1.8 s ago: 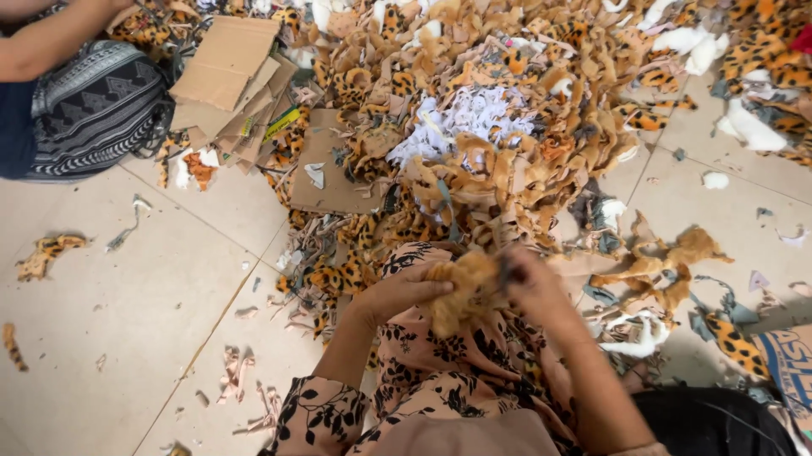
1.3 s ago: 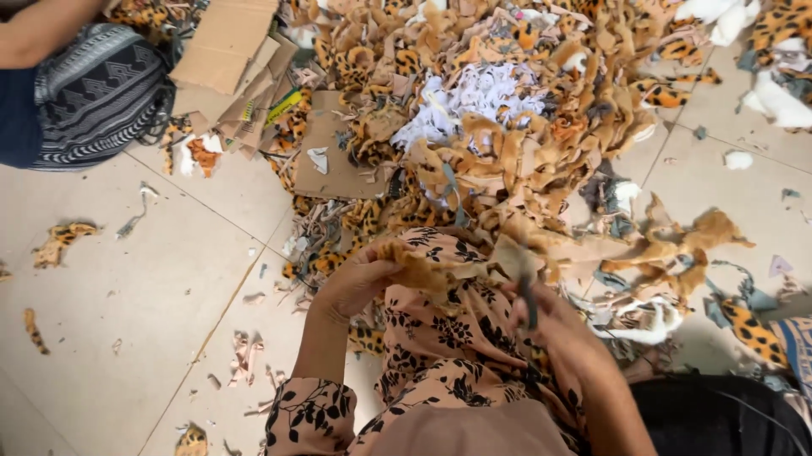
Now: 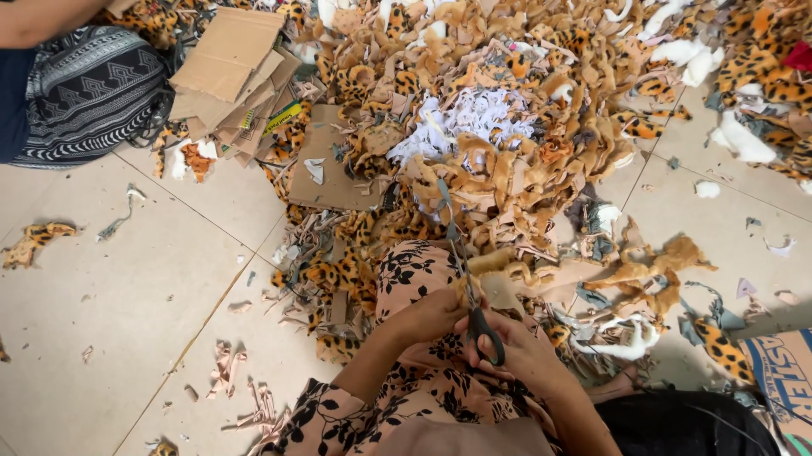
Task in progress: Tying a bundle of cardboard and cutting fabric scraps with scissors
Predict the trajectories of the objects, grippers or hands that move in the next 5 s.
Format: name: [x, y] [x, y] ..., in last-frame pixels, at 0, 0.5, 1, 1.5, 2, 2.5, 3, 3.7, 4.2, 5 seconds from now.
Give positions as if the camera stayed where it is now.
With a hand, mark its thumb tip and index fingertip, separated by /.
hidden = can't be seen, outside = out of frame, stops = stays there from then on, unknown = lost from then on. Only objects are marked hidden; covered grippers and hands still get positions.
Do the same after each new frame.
black-handled scissors: [475, 310] [504, 280] [514, 252] [541, 338] [494, 312] [497, 303] [541, 270] [511, 275] [558, 252] [529, 274]
tan furry fabric scrap: [488, 279] [480, 271] [470, 279] [486, 279] [474, 278] [500, 293] [472, 278] [458, 279] [473, 276] [478, 271]
left hand: [474, 304]/[482, 315] [460, 277]/[470, 280] [461, 294]/[469, 280] [478, 285]/[484, 278] [466, 298]/[473, 282] [479, 298]/[479, 311] [454, 280]/[462, 286] [436, 269]/[445, 258] [461, 286]/[466, 252] [470, 277]/[465, 285]
right hand: [477, 335]/[455, 333] [506, 313]/[477, 298] [498, 283]/[504, 261] [544, 373]/[519, 354] [498, 341]/[476, 330] [517, 340]/[493, 347] [517, 306]/[514, 282] [484, 289]/[499, 270] [511, 271]/[529, 257] [504, 293]/[515, 271]

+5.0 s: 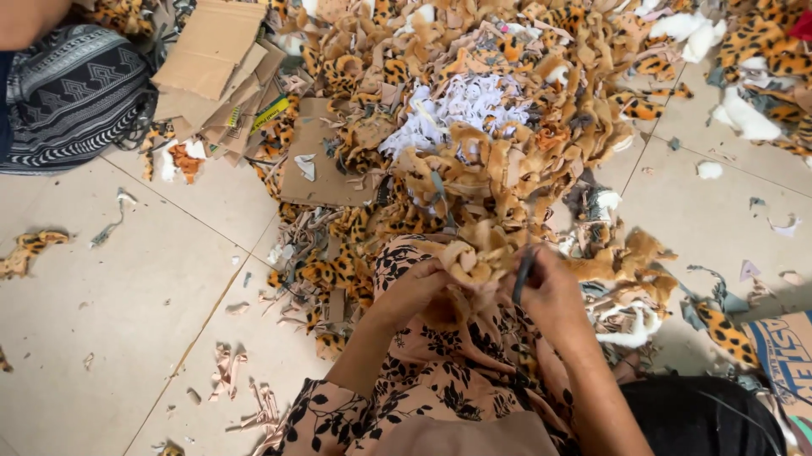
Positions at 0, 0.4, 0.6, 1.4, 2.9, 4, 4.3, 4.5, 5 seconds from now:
black-handled scissors: [524, 266] [489, 321] [522, 295] [622, 193] [483, 323] [479, 285] [487, 280] [504, 272] [613, 237]
tan furry fabric scrap: [472, 266] [459, 265] [452, 265] [490, 263] [493, 272] [484, 267] [482, 265] [478, 269] [468, 269]
left hand: [463, 273]/[459, 282] [440, 282]/[451, 250] [422, 270]/[434, 236] [452, 279]/[469, 273] [471, 288]/[491, 298] [468, 281]/[463, 297] [473, 276]/[465, 290] [472, 287]/[469, 302] [435, 266]/[445, 256]
right hand: [499, 286]/[510, 264] [475, 340]/[471, 319] [498, 312]/[500, 286] [591, 218]/[614, 197] [486, 360]/[461, 330] [476, 318]/[469, 321] [478, 311]/[472, 312] [496, 294]/[489, 292] [559, 253]/[585, 242]

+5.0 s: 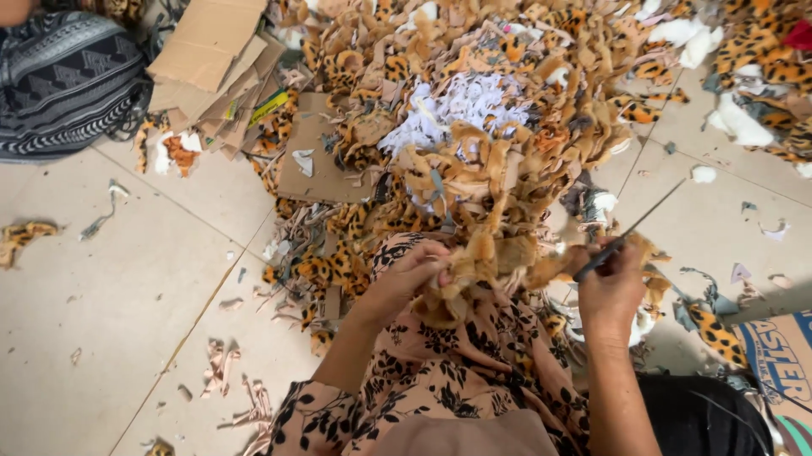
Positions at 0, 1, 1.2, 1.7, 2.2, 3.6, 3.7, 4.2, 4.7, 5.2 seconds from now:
black-handled scissors: [618, 241] [550, 210] [536, 292] [502, 317] [517, 313] [525, 271] [500, 271] [533, 273] [451, 331] [492, 326]
tan furry fabric scrap: [472, 269] [482, 264] [470, 268] [482, 281] [499, 279] [478, 271] [478, 276] [459, 278] [467, 273] [449, 304]
left hand: [440, 264]/[449, 254] [449, 288]/[469, 277] [434, 283]/[450, 271] [466, 278]/[474, 265] [504, 303]/[511, 305] [468, 299]/[486, 292] [465, 296]/[485, 274] [434, 293]/[456, 285] [443, 298]/[461, 294] [423, 277]/[430, 268]
right hand: [563, 255]/[590, 245] [529, 254]/[548, 231] [522, 328]/[516, 306] [499, 349]/[476, 328] [504, 355]/[488, 331] [487, 301]/[499, 267] [479, 299]/[492, 272] [499, 275]/[520, 266] [437, 337]/[442, 319] [473, 356]/[486, 337]

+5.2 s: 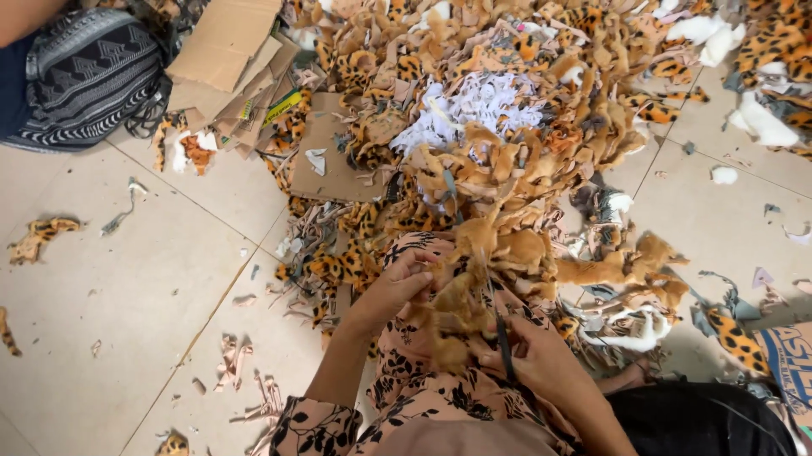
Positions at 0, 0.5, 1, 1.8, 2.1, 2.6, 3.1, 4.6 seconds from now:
black-handled scissors: [500, 324] [468, 283] [504, 301] [531, 258] [503, 247] [449, 343] [482, 329] [460, 293]
tan furry fabric scrap: [457, 301] [452, 294] [492, 274] [481, 282] [472, 284] [489, 290] [455, 290] [451, 284]
left hand: [431, 274]/[438, 265] [449, 275]/[450, 239] [493, 284]/[496, 293] [462, 303]/[483, 291] [478, 326]/[499, 311] [479, 295]/[482, 294] [430, 273]/[433, 263] [445, 270]/[446, 264]
right hand: [481, 354]/[494, 335] [456, 324]/[459, 306] [495, 341]/[481, 320] [512, 281]/[509, 277] [476, 263]/[486, 259] [447, 354]/[446, 339] [485, 354]/[465, 351] [449, 329]/[443, 310]

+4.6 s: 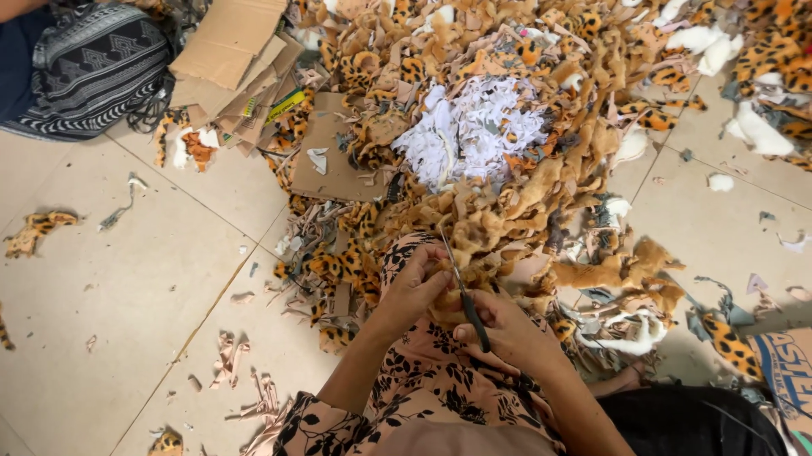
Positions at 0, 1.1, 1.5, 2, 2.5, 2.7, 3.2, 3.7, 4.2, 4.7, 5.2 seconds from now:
black-handled scissors: [463, 294] [520, 268] [469, 245] [620, 258] [547, 339] [600, 353] outside outside outside outside outside
tan furry fabric scrap: [454, 285] [461, 292] [457, 285] [560, 293] [507, 308] [547, 323] [711, 445] outside outside [704, 432] [727, 432]
left hand: [448, 270]/[449, 264] [421, 270]/[422, 273] [448, 269]/[447, 256] [542, 305]/[552, 304] [516, 292]/[521, 301] [564, 308]/[576, 296] [725, 442]/[740, 404] outside outside [733, 439]/[741, 440] [721, 426]/[702, 424]
right hand: [452, 329]/[445, 310] [492, 302]/[500, 280] [467, 277]/[473, 253] [576, 283]/[597, 260] [558, 380]/[518, 357] [590, 401]/[560, 370] outside outside outside [734, 451]/[764, 441] [770, 449]/outside

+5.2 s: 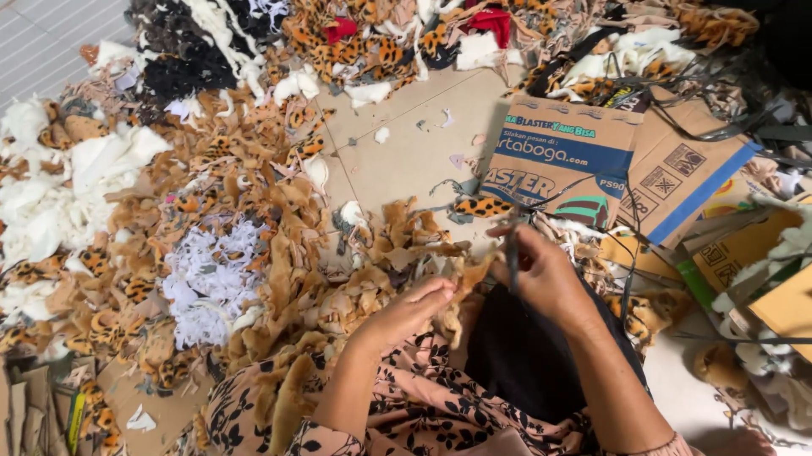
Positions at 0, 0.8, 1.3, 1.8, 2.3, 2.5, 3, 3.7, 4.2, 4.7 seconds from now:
black-handled scissors: [513, 251] [547, 318] [504, 311] [502, 313] [507, 305] [494, 300] [483, 282] [548, 195] [499, 202] [418, 239]
tan furry fabric scrap: [459, 289] [481, 288] [479, 290] [480, 292] [480, 291] [474, 287] [460, 280] [386, 311] [400, 267] [390, 235]
flattened cardboard box with blue Blaster print: [558, 162] [558, 162] [558, 162] [558, 162] [558, 162] [558, 162] [558, 162] [616, 164] [656, 177] [656, 177]
leopard-print fabric scrap: [482, 206] [482, 206] [482, 206] [482, 206] [482, 206] [482, 206] [482, 206] [496, 202] [481, 203] [483, 166]
left hand: [447, 293]/[454, 298] [469, 274]/[483, 269] [470, 276]/[477, 261] [470, 286]/[480, 271] [485, 292]/[495, 283] [477, 286]/[484, 275] [461, 284]/[470, 282] [367, 287]/[375, 281] [374, 257]/[377, 258] [357, 225]/[368, 215]
right hand: [484, 271]/[489, 237] [554, 353]/[514, 332] [510, 349]/[477, 332] [508, 355]/[475, 335] [520, 339]/[490, 338] [504, 333]/[477, 331] [496, 310]/[458, 318] [553, 197]/[569, 183] [513, 217]/[511, 196] [401, 285]/[402, 251]

